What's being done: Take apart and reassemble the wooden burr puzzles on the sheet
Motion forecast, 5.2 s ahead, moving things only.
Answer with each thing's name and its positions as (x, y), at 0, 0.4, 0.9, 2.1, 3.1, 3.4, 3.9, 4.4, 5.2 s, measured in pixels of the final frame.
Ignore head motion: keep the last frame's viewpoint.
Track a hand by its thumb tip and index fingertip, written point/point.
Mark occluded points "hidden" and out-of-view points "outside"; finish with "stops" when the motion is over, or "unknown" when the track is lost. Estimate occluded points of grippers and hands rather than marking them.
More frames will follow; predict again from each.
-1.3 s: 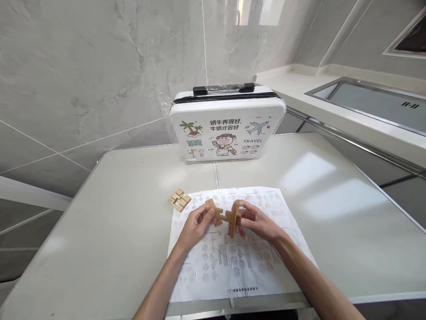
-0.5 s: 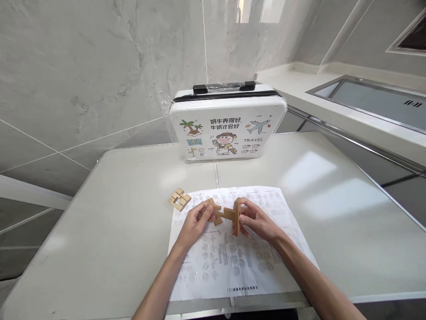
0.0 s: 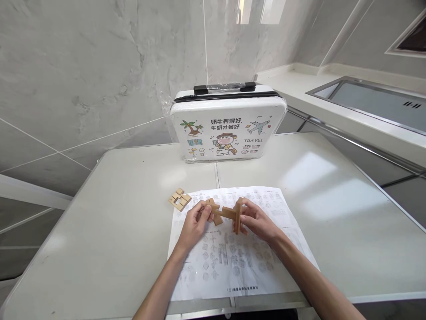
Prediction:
flat wooden piece with closed slot: (238, 217) (230, 205) (227, 205) (221, 212) (203, 198) stops
flat wooden piece with C-shaped notch: (214, 212) (206, 218) (207, 218) (209, 220) (189, 214) (183, 213) stops
flat wooden piece with C-shaped notch: (228, 213) (214, 211) (214, 211) (214, 213) (197, 210) (192, 209) stops
left hand: (211, 204)/(213, 215) (196, 201)/(196, 216) (202, 205)/(201, 215) (209, 206)/(209, 203) (203, 207)/(207, 198) (220, 225)/(225, 226) (225, 228)/(229, 231) (225, 228)/(230, 230) (220, 224)/(227, 226)
right hand: (239, 217)/(236, 211) (233, 206)/(230, 198) (230, 208)/(229, 204) (228, 216)/(224, 210) (230, 217)/(220, 211) stops

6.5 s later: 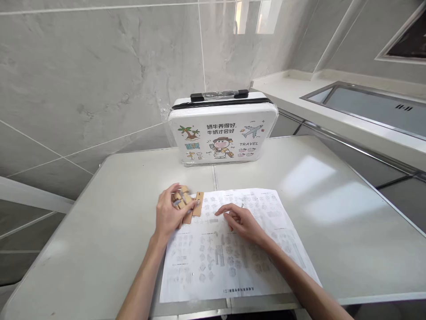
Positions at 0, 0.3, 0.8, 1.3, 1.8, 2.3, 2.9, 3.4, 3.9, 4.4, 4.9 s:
small wooden burr puzzle blocks: (182, 198) (229, 213) (231, 210) (233, 209) (229, 215) (223, 208) (224, 202) (222, 201) (223, 208) (230, 213) (230, 211)
left hand: (195, 201)/(179, 184) (244, 228)/(233, 199) (237, 224)/(226, 199) (234, 222)/(225, 196) (232, 218)/(223, 198) (219, 206)/(211, 192) (220, 207)/(215, 191) (210, 216)/(217, 193) (228, 222)/(225, 195) (238, 233)/(230, 199) (220, 211)/(227, 198)
right hand: (225, 214)/(219, 215) (233, 203)/(218, 208) (235, 200)/(223, 205) (244, 193)/(238, 213) (233, 204)/(235, 229) (231, 207)/(238, 221) (234, 202)/(236, 214) (235, 199)/(234, 210) (230, 207)/(226, 222) (228, 211)/(234, 226) (227, 216)/(228, 225)

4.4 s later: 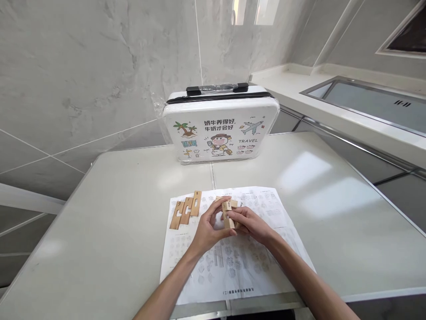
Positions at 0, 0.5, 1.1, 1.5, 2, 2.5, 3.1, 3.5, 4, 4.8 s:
small wooden burr puzzle blocks: (230, 214) (229, 212) (225, 210) (228, 212) (222, 207) (224, 205) (228, 209) (223, 205) stops
left hand: (238, 235)/(229, 199) (219, 213)/(226, 198) (219, 204)/(216, 194) (223, 210)/(221, 205) (219, 206)/(213, 197) (224, 210)/(225, 197) (224, 206)/(224, 203) (222, 204)/(220, 195) (219, 204)/(220, 199) (218, 205)/(216, 197)
right hand: (227, 212)/(233, 227) (227, 217)/(227, 226) (223, 219)/(223, 226) (225, 217)/(234, 229) (221, 220)/(223, 220) (232, 205)/(233, 219) (235, 200)/(234, 216) (234, 203)/(227, 206) (242, 196)/(241, 212) (235, 201)/(237, 205)

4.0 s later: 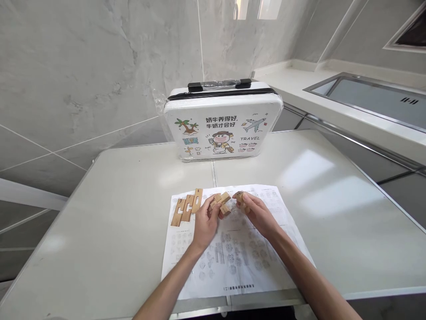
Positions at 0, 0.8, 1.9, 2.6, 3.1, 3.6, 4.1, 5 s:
small wooden burr puzzle blocks: (224, 203) (222, 202) (224, 204) (225, 207) (232, 201) (262, 184) stops
left hand: (220, 201)/(221, 196) (218, 203)/(217, 194) (233, 214)/(225, 194) (237, 222)/(226, 195) (234, 218)/(222, 191) (230, 211)/(226, 199) (229, 211)/(227, 201) (223, 210)/(225, 207)
right hand: (243, 194)/(242, 210) (236, 198)/(238, 202) (229, 209)/(232, 209) (232, 203)/(230, 209) (238, 195)/(243, 212) (261, 184)/(259, 191) (267, 183)/(267, 188) (234, 197)/(235, 202)

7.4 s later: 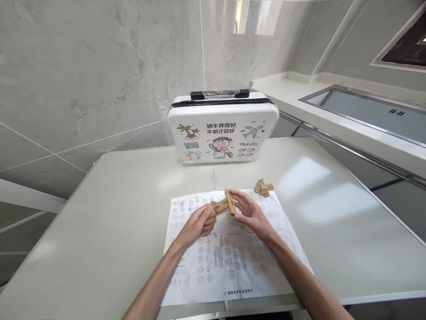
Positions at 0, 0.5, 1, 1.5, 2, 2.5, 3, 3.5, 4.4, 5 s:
flat wooden piece with closed slot: (230, 203) (227, 208) (222, 214) (223, 213) (218, 217) (213, 211) (204, 203) (205, 202) (214, 210) (221, 211)
flat wooden piece with C-shaped notch: (218, 207) (217, 212) (220, 214) (221, 212) (224, 214) (219, 207) (204, 195) (204, 196) (215, 203) (220, 207)
flat wooden piece with C-shaped notch: (214, 212) (214, 212) (214, 212) (214, 212) (214, 212) (214, 212) (214, 212) (225, 200) (221, 212) (222, 214)
left hand: (213, 206)/(215, 217) (211, 210)/(204, 222) (213, 212)/(208, 225) (213, 212)/(215, 223) (216, 214)/(218, 224) (209, 209)/(212, 219) (206, 207)/(211, 206) (208, 208)/(212, 209) (219, 214)/(220, 217) (224, 222)/(222, 236)
right hand: (233, 215)/(231, 191) (231, 227)/(226, 195) (225, 235)/(220, 201) (224, 233)/(222, 200) (220, 237)/(217, 203) (219, 231)/(220, 197) (214, 233)/(212, 204) (230, 209)/(229, 195) (223, 225)/(221, 203) (223, 226)/(223, 204)

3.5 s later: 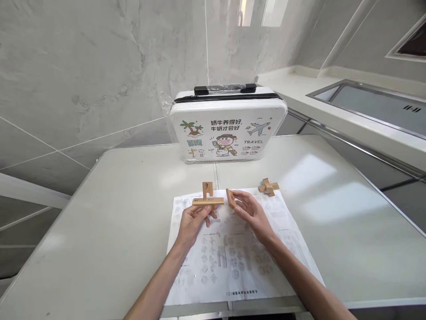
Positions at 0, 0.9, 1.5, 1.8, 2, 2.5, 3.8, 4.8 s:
flat wooden piece with closed slot: (208, 201) (218, 209) (225, 210) (225, 209) (222, 208) (221, 215) (252, 187) (252, 187)
flat wooden piece with C-shaped notch: (208, 194) (219, 202) (224, 205) (225, 204) (225, 203) (224, 210) (250, 183) (250, 183)
flat wooden piece with C-shaped notch: (230, 199) (226, 212) (227, 214) (227, 212) (222, 217) (221, 220) (254, 191) (254, 191)
left hand: (211, 206)/(215, 207) (223, 213)/(223, 216) (227, 221)/(226, 235) (228, 222)/(226, 235) (224, 219)/(221, 231) (206, 205)/(208, 228) (209, 203)/(210, 218) (211, 204)/(213, 220)
right hand: (234, 208)/(233, 194) (227, 224)/(225, 202) (227, 225)/(227, 203) (230, 222)/(227, 200) (234, 211)/(227, 200) (231, 213)/(239, 227) (242, 196)/(242, 202) (228, 208)/(229, 213)

